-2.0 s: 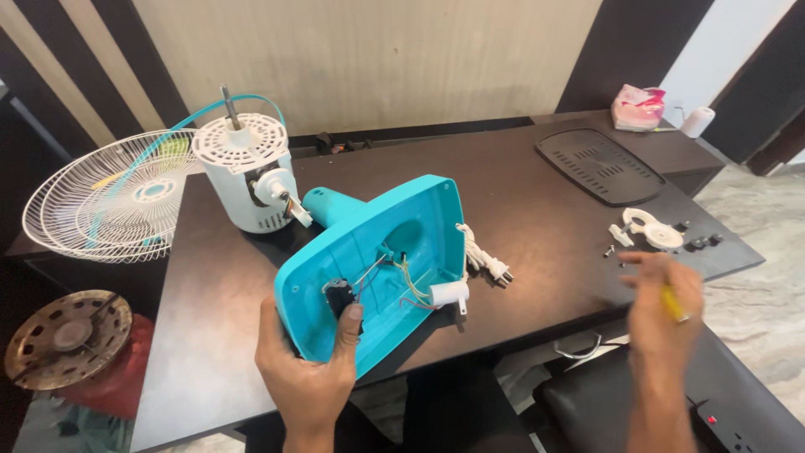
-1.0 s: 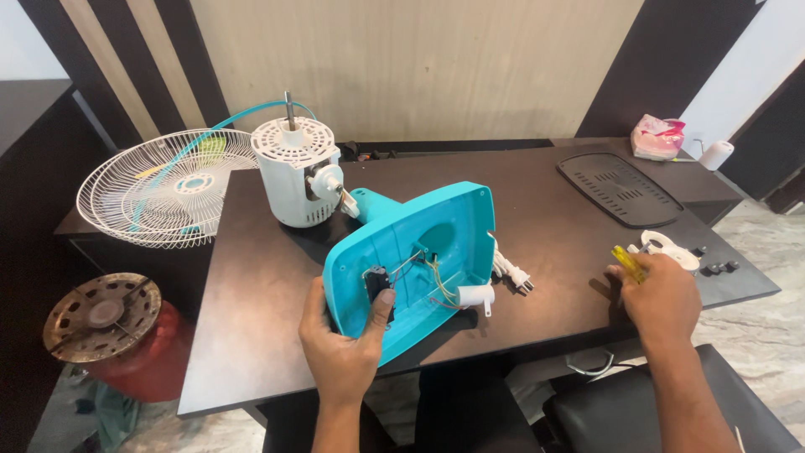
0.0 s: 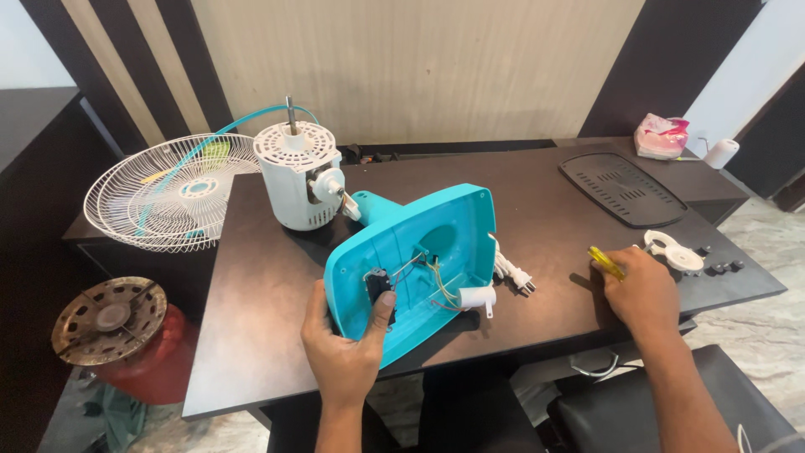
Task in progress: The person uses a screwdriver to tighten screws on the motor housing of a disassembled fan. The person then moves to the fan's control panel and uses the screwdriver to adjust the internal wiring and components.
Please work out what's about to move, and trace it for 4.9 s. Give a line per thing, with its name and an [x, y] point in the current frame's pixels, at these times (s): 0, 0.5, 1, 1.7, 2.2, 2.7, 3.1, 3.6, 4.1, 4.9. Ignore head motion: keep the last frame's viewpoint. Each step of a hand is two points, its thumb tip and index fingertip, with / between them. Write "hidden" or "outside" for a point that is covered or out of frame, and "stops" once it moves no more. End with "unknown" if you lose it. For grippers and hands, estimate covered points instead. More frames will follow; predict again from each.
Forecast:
yellow-handled screwdriver: [609, 264] [727, 300] [619, 271] [613, 264] [607, 264] [615, 275] [521, 263] [429, 315] [433, 301] [411, 297]
small metal screw: [608, 249] [608, 249] [608, 249] [608, 249] [575, 252] [546, 254] [461, 273] [279, 313] [332, 308] hidden
right hand: [604, 271]/[603, 256] [727, 264]/[684, 258] [589, 257]/[609, 252] [587, 256]/[607, 242] [582, 254]/[597, 253] [579, 254]/[589, 256] [470, 242]/[475, 235] [390, 291]/[390, 278] [391, 284]/[391, 267] [381, 279]/[378, 266]

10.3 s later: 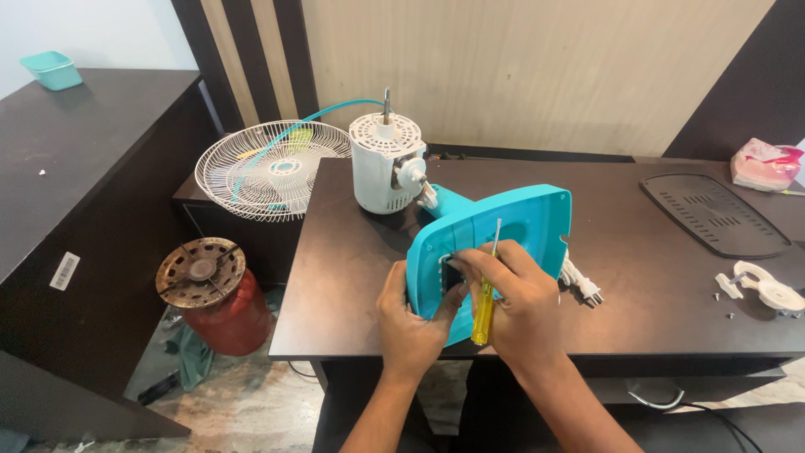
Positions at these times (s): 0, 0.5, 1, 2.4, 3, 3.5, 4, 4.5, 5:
yellow-handled screwdriver: [487, 293] [484, 291] [486, 293] [596, 311] [529, 291] [520, 287] [514, 283] [511, 286] [503, 288]
right hand: [462, 270]/[462, 252] [456, 261]/[464, 252] [463, 268]/[464, 251] [571, 294]/[576, 279] [525, 306]/[544, 277] [534, 300]/[553, 272] [523, 297]/[536, 273] [518, 305]/[544, 255] [522, 309]/[541, 257]

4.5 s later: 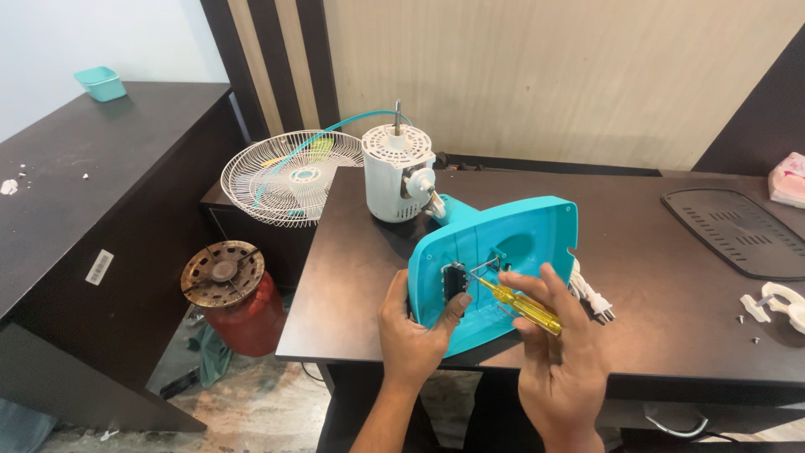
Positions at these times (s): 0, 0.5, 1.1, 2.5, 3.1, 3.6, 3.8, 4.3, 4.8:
yellow-handled screwdriver: [509, 298] [502, 300] [499, 305] [493, 301] [488, 306] [494, 302] [496, 300] [492, 306] [494, 306]
right hand: [517, 317]/[543, 268] [521, 322]/[540, 271] [506, 326]/[536, 279] [508, 327]/[512, 302] [500, 333]/[495, 335] [504, 325]/[525, 306] [526, 325]/[526, 299] [498, 337]/[519, 319] [501, 335]/[527, 313]

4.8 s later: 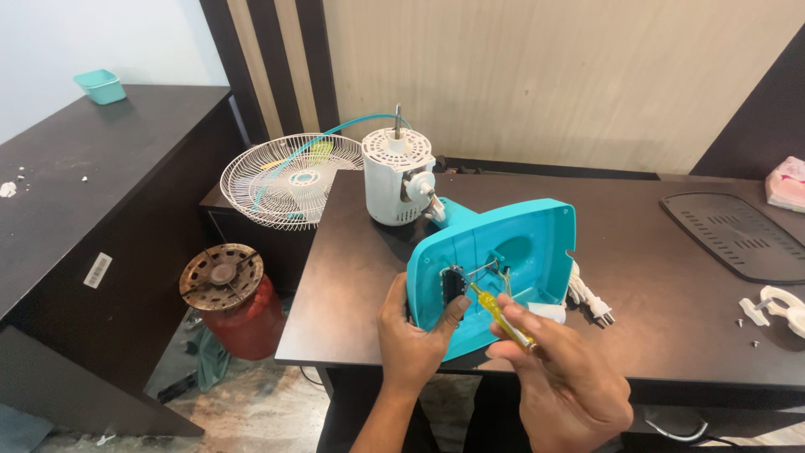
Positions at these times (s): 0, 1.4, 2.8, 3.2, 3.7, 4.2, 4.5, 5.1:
right hand: [502, 338]/[528, 316] [496, 339]/[514, 315] [527, 326]/[529, 305] [494, 342]/[527, 343] [531, 328]/[531, 297] [531, 325]/[530, 305] [523, 329]/[519, 312] [511, 331]/[504, 322]

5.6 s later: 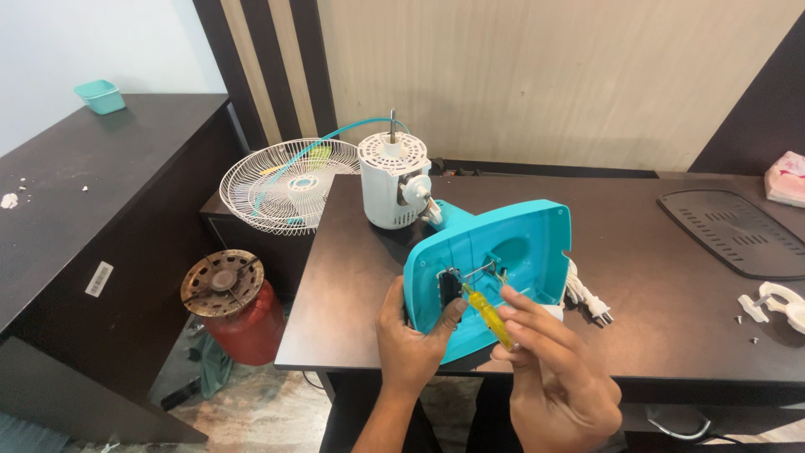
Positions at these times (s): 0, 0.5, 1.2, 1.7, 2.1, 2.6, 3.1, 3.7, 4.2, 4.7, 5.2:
yellow-handled screwdriver: [484, 310] [496, 300] [490, 311] [497, 304] [490, 313] [493, 304] [489, 313] [487, 307] [493, 307] [498, 300] [488, 305]
right hand: [505, 330]/[508, 319] [519, 325]/[527, 307] [484, 349]/[520, 325] [520, 331]/[517, 306] [488, 343]/[517, 324] [526, 329]/[517, 308] [495, 342]/[517, 331] [513, 331]/[501, 322] [514, 330]/[521, 313] [530, 325]/[532, 291] [517, 332]/[511, 324]

